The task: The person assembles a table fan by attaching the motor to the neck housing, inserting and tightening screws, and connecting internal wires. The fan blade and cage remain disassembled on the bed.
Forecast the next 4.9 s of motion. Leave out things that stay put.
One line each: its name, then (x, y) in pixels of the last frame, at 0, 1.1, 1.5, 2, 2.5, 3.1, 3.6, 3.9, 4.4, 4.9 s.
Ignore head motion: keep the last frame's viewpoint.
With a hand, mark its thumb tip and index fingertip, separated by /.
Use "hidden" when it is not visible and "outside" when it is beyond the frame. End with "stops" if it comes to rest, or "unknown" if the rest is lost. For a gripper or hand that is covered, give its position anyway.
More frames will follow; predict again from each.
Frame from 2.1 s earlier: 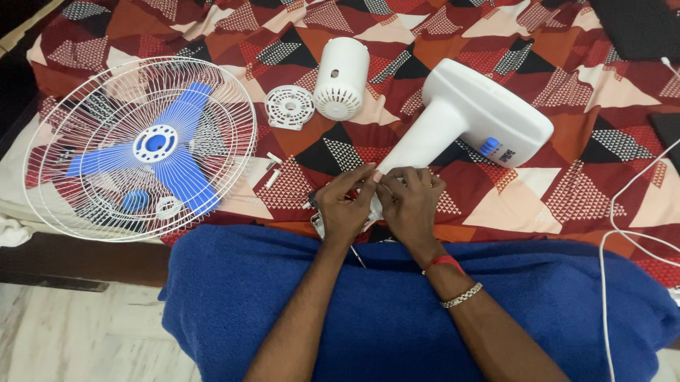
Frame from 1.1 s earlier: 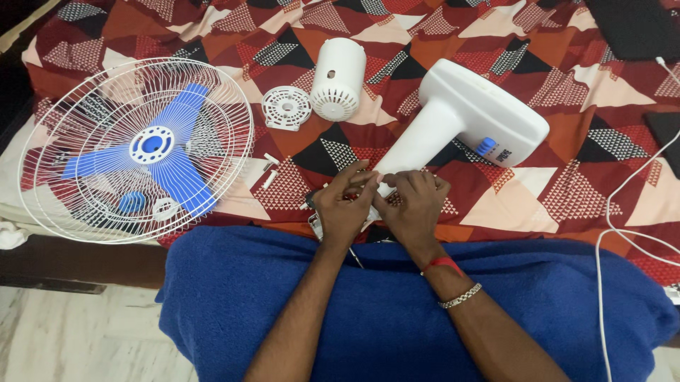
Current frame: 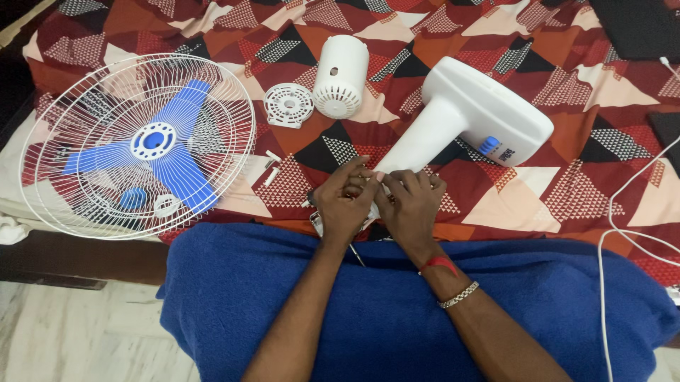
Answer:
left hand: (377, 176)/(366, 156) (381, 177)/(376, 157) (377, 172)/(368, 157) (374, 173)/(369, 160) (372, 170)/(369, 161) (372, 170)/(366, 176) (380, 175)/(379, 172) (391, 184)/(392, 173) (386, 178)/(387, 171) (375, 171)/(367, 177)
right hand: (377, 186)/(383, 177) (379, 188)/(384, 177) (380, 194)/(389, 171) (398, 194)/(398, 167) stops

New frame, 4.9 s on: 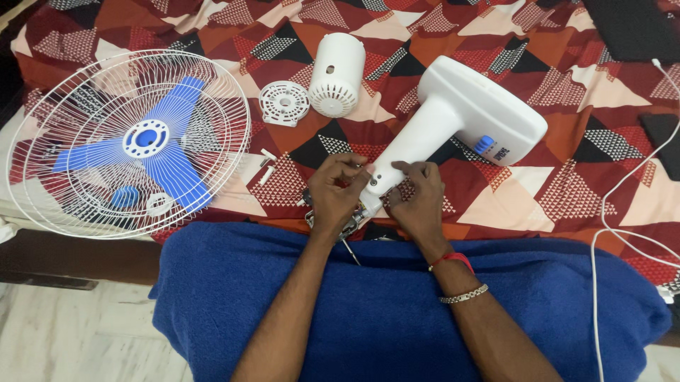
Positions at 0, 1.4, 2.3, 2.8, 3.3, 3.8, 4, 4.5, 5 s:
left hand: (371, 170)/(363, 176) (370, 169)/(365, 166) (367, 169)/(361, 160) (370, 172)/(364, 157) (373, 175)/(370, 164) stops
right hand: (396, 190)/(395, 165) (397, 190)/(396, 165) (397, 191)/(395, 165) (367, 192)/(373, 177) (370, 186)/(378, 175) stops

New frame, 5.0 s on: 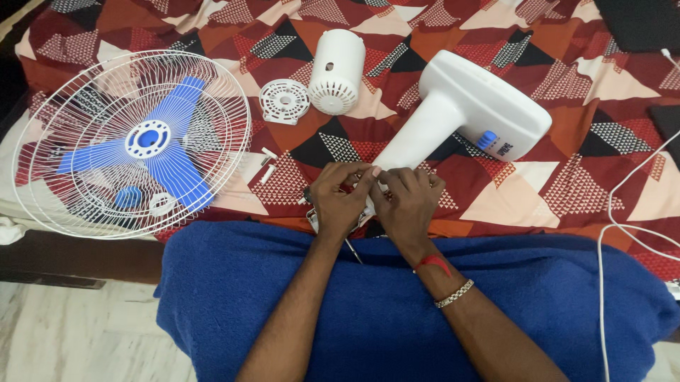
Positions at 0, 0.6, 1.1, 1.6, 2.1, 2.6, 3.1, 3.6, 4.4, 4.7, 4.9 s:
left hand: (376, 170)/(368, 165) (375, 170)/(368, 165) (375, 171)/(366, 170) (369, 169)/(361, 156) (376, 172)/(362, 164) (372, 181)/(362, 154) (378, 204)/(375, 191) (376, 206)/(376, 182) (380, 201)/(374, 174) (369, 206)/(377, 189) (376, 206)/(379, 190)
right hand: (372, 183)/(380, 178) (372, 183)/(378, 175) (373, 183)/(379, 176) (371, 187)/(377, 174) (372, 184)/(378, 178) (376, 181)/(380, 178) (387, 178)/(389, 178) (384, 179)/(389, 178) (382, 181)/(385, 166) stops

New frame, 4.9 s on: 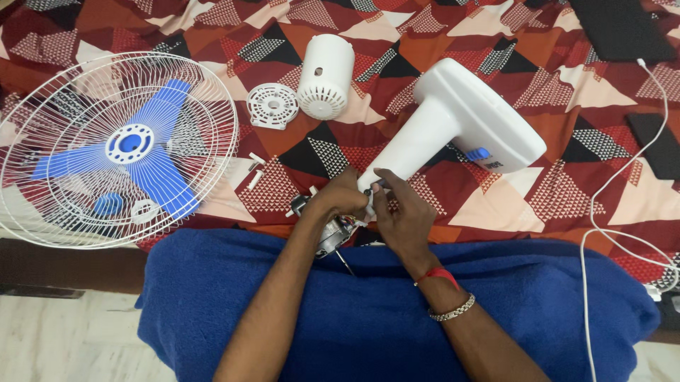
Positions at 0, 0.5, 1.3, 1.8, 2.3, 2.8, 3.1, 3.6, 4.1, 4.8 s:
small blue screwdriver: (380, 185) (384, 183) hidden hidden hidden hidden (402, 180) (404, 184) (396, 185) (391, 188)
left hand: (366, 212)/(368, 195) (361, 219)/(366, 186) (365, 219)/(362, 174) (363, 220)/(364, 183) (364, 220)/(366, 186) (362, 217)/(368, 179) (364, 220)/(373, 190) (363, 218)/(367, 178) (363, 222)/(372, 197) (362, 217)/(358, 174)
right hand: (374, 185)/(378, 170) (380, 183)/(387, 166) (373, 202)/(376, 187) (368, 202)/(367, 190) (372, 198)/(369, 191) (369, 203)/(372, 185) (387, 195)/(392, 170) (391, 193)/(393, 168) (374, 200)/(383, 172) (382, 186)/(378, 177)

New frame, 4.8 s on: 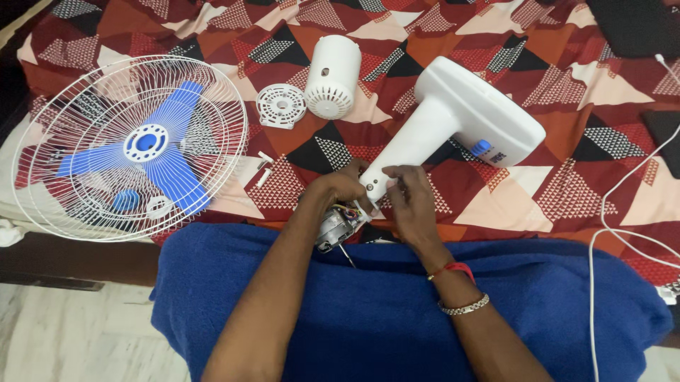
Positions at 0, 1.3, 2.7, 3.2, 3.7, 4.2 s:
left hand: (372, 213)/(369, 171) (380, 196)/(368, 180) (372, 216)/(376, 194) (374, 220)/(383, 202) stops
right hand: (391, 182)/(387, 173) (388, 181)/(389, 173) (399, 173)/(398, 167) (396, 177)/(394, 168) (407, 174)/(400, 166) (382, 198)/(376, 188)

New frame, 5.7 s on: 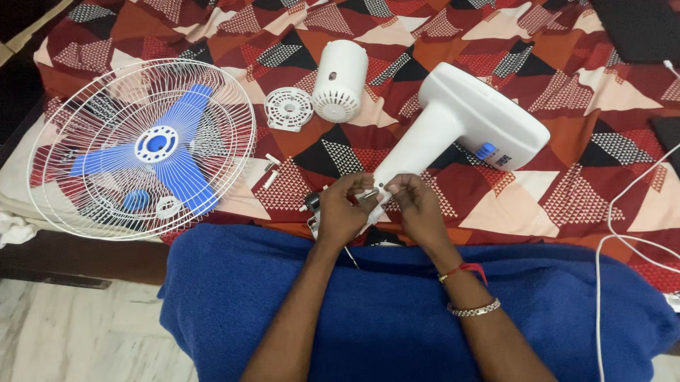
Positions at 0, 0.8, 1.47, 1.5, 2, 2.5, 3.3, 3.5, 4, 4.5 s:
metal bolt: hidden hidden hidden hidden hidden hidden (332, 159) (316, 156) (285, 141) hidden
left hand: (381, 196)/(372, 176) (340, 187)/(342, 176) (342, 206)/(348, 185) (342, 206)/(348, 184) (338, 200)/(331, 176) (336, 202)/(333, 178) (329, 172)/(326, 161) (314, 167)/(308, 159) (287, 149)/(285, 149) (301, 148)/(291, 138)
right hand: (391, 187)/(389, 186) (406, 192)/(414, 191) (358, 187)/(356, 183) (355, 188)/(353, 184) (362, 199)/(362, 183) (361, 204)/(365, 189) (337, 152)/(336, 166) (334, 157)/(338, 159) (409, 172)/(417, 164) (439, 160)/(417, 153)

